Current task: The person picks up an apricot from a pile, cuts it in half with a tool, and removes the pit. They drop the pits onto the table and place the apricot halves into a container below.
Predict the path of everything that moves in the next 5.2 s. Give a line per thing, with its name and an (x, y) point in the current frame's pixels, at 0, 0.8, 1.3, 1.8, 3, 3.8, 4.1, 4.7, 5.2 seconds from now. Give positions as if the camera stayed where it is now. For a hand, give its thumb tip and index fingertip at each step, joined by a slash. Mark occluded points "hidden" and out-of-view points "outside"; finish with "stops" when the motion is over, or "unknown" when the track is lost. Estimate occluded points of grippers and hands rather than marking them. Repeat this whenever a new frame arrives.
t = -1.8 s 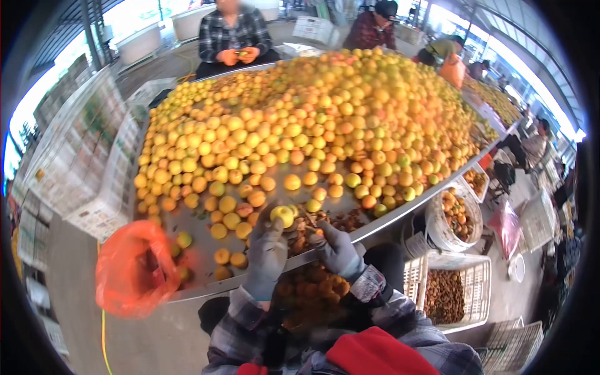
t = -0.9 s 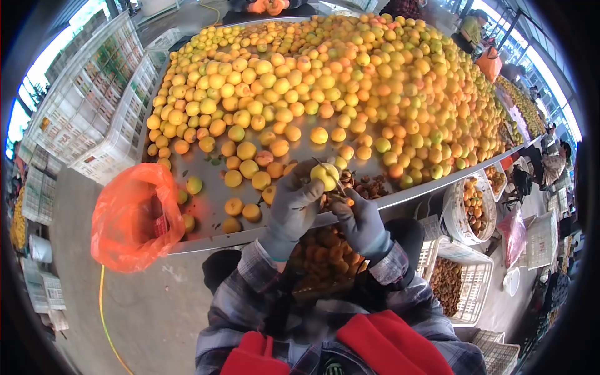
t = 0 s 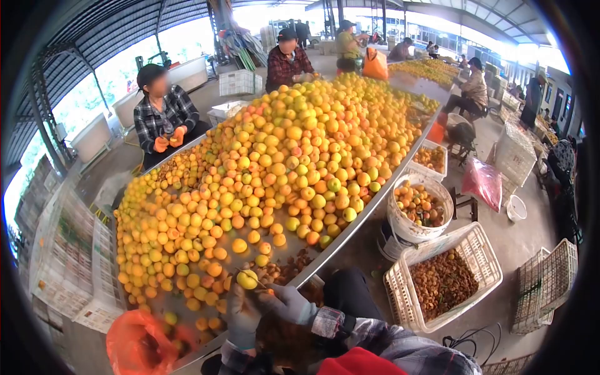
curved knife with red handle: (263, 289) (271, 289) (269, 291) (269, 293) (260, 268) (219, 288) (224, 282) (229, 279) (258, 261)
yellow apricot: (247, 279) (248, 282) (244, 288) (246, 293) (249, 294) (217, 305) (223, 300) (225, 302) (239, 299)
left hand: (234, 286)/(246, 272) (241, 285)/(248, 271) (243, 286)/(248, 275) (247, 295)/(252, 288) (251, 297)/(253, 292) (208, 304)/(218, 301) (211, 300)/(224, 298) (217, 301)/(223, 296) (225, 288)/(237, 289)
right hand: (262, 297)/(263, 296) (267, 297)/(266, 301) (259, 297)/(266, 307) (263, 301)/(281, 316) (256, 278)/(255, 286) (215, 297)/(223, 295) (219, 292)/(223, 290) (223, 286)/(227, 292) (248, 280)/(252, 282)

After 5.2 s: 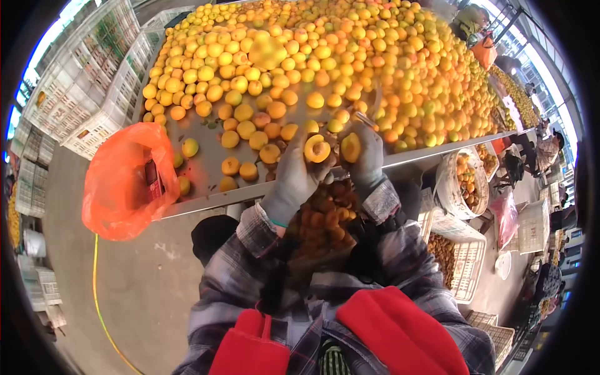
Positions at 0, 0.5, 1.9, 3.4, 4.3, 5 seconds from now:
curved knife with red handle: (371, 118) (387, 104) (407, 119) (312, 89) (327, 125) (332, 123)
yellow apricot: (318, 149) (326, 161) (323, 142) hidden hidden hidden
orange-yellow apricot: (315, 100) (315, 100) (315, 100) (302, 102) (306, 128) (313, 127)
left hand: (308, 128)/(323, 136) (328, 142)/(336, 151) (328, 134)/(325, 135) (292, 123)/(298, 121) (301, 122)/(314, 118) (319, 121)/(317, 120)
right hand: (347, 131)/(344, 137) (365, 100)/(352, 114) (389, 116)/(384, 128) (305, 102)/(309, 100) (324, 135)/(320, 132) (328, 133)/(326, 132)

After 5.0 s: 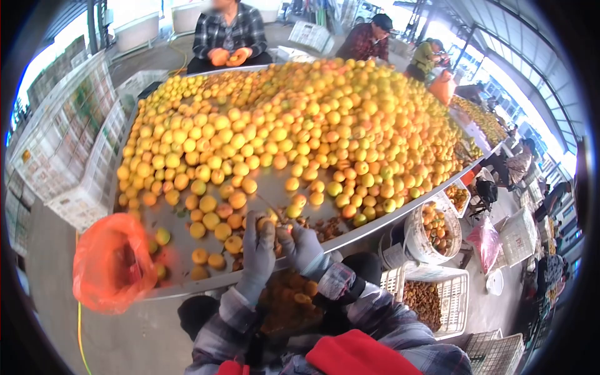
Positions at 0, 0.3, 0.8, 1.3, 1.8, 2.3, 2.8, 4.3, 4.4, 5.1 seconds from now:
curved knife with red handle: (283, 220) (285, 219) (285, 230) (282, 232) (289, 244) (293, 255) (291, 260) (298, 223) (295, 223) (334, 214)
orange-yellow apricot: (265, 226) (273, 219) (258, 218) (259, 224) (255, 246) (258, 249) (265, 262) (280, 251) (279, 251) (282, 247)
left hand: (270, 224)/(269, 219) (276, 220)/(270, 214) (247, 215)/(263, 211) (250, 222)/(264, 211) (257, 245)/(270, 222) (275, 253)/(278, 237) (283, 259)/(285, 253) (282, 246)/(284, 245) (281, 245)/(284, 247) (277, 238)/(289, 235)
right hand: (278, 233)/(279, 228) (285, 232)/(292, 225) (289, 247)/(290, 238) (277, 242)/(280, 233) (281, 258)/(279, 254) (285, 264)/(290, 267) (284, 268)/(279, 271) (288, 231)/(291, 237) (286, 232)/(290, 238) (316, 243)/(317, 233)

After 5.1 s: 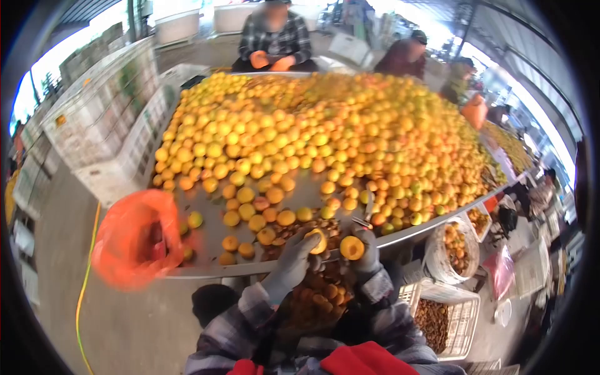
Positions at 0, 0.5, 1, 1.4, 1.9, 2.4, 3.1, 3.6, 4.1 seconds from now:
curved knife with red handle: (366, 219) (339, 248) (377, 208) (358, 191) (347, 196) (385, 185) (366, 209) (326, 202) (328, 219)
orange-yellow apricot: (317, 242) (309, 238) (310, 243) (314, 247) (310, 255) (322, 234) (321, 256) hidden hidden
greenish-yellow apricot: (327, 212) (327, 212) (327, 212) (327, 212) (327, 212) (327, 212) (327, 212) (324, 210) (302, 225)
left hand: (313, 232)/(325, 231) (311, 238)/(314, 236) (305, 226)/(318, 227) (300, 224)/(317, 230) (309, 235)/(315, 240) (322, 226)/(330, 221) (324, 238)/(330, 233) (293, 222)/(303, 222) (309, 229)/(309, 214)
right hand: (345, 245)/(347, 236) (335, 257)/(335, 254) (362, 208)/(356, 221) (344, 190)/(328, 203) (332, 199)/(326, 219) (370, 183)/(358, 197) (354, 213)/(348, 217) (323, 216)/(329, 203) (322, 233)/(317, 216)

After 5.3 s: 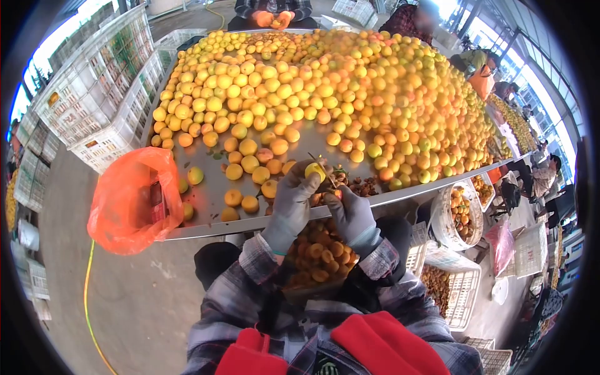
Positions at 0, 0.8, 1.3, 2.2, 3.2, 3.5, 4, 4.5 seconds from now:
curved knife with red handle: (331, 187) (336, 202) (340, 203) (348, 206) (344, 172) (338, 183) (367, 179) (403, 159)
greenish-yellow apricot: (315, 173) (316, 184) (323, 188) (317, 194) (331, 188) (330, 199) (354, 206) (338, 208)
left hand: (317, 176)/(321, 165) (318, 185)/(319, 171) (329, 193)/(331, 184) (331, 208)/(331, 198) (333, 187)/(336, 186) (331, 189)/(338, 193) (354, 210)/(349, 199) (343, 197)/(344, 194)
right hand: (327, 199)/(334, 198) (330, 211)/(330, 213) (336, 212)/(331, 212) (337, 219)/(336, 225) (335, 180)/(339, 175) (329, 190)/(340, 187) (359, 187)/(350, 183) (387, 156)/(377, 175)

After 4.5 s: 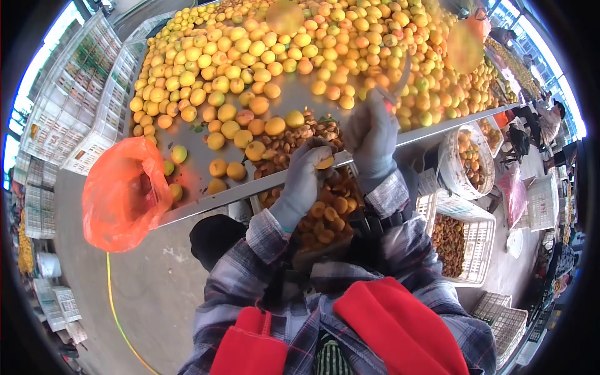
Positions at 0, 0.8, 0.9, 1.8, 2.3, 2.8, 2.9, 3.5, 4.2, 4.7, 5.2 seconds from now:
curved knife with red handle: (393, 96) (326, 80) (330, 80) (346, 82) (373, 100) (365, 104) (364, 104) (307, 103) (298, 111) (297, 111) hidden
greenish-yellow apricot: (324, 161) (299, 161) (300, 162) (299, 151) (306, 123) (313, 138) (320, 148) hidden hidden hidden hidden
left hand: (329, 148)/(330, 145) (293, 139)/(298, 150) (293, 140)/(301, 148) (298, 133)/(307, 137) (308, 122)/(316, 123) (320, 136)/(327, 142) (326, 145)/(332, 145) (224, 126)/(235, 119) (102, 160)/(104, 147) (109, 160)/(113, 150) (113, 158)/(118, 148)
right hand: (372, 94)/(364, 118) (303, 89)/(310, 111) (306, 90)/(314, 113) (326, 83)/(324, 106) (357, 97)/(350, 121) (351, 107)/(346, 123) (351, 106)/(346, 122) (302, 119)/(307, 116) (289, 124)/(299, 118) (288, 124)/(301, 111) unknown

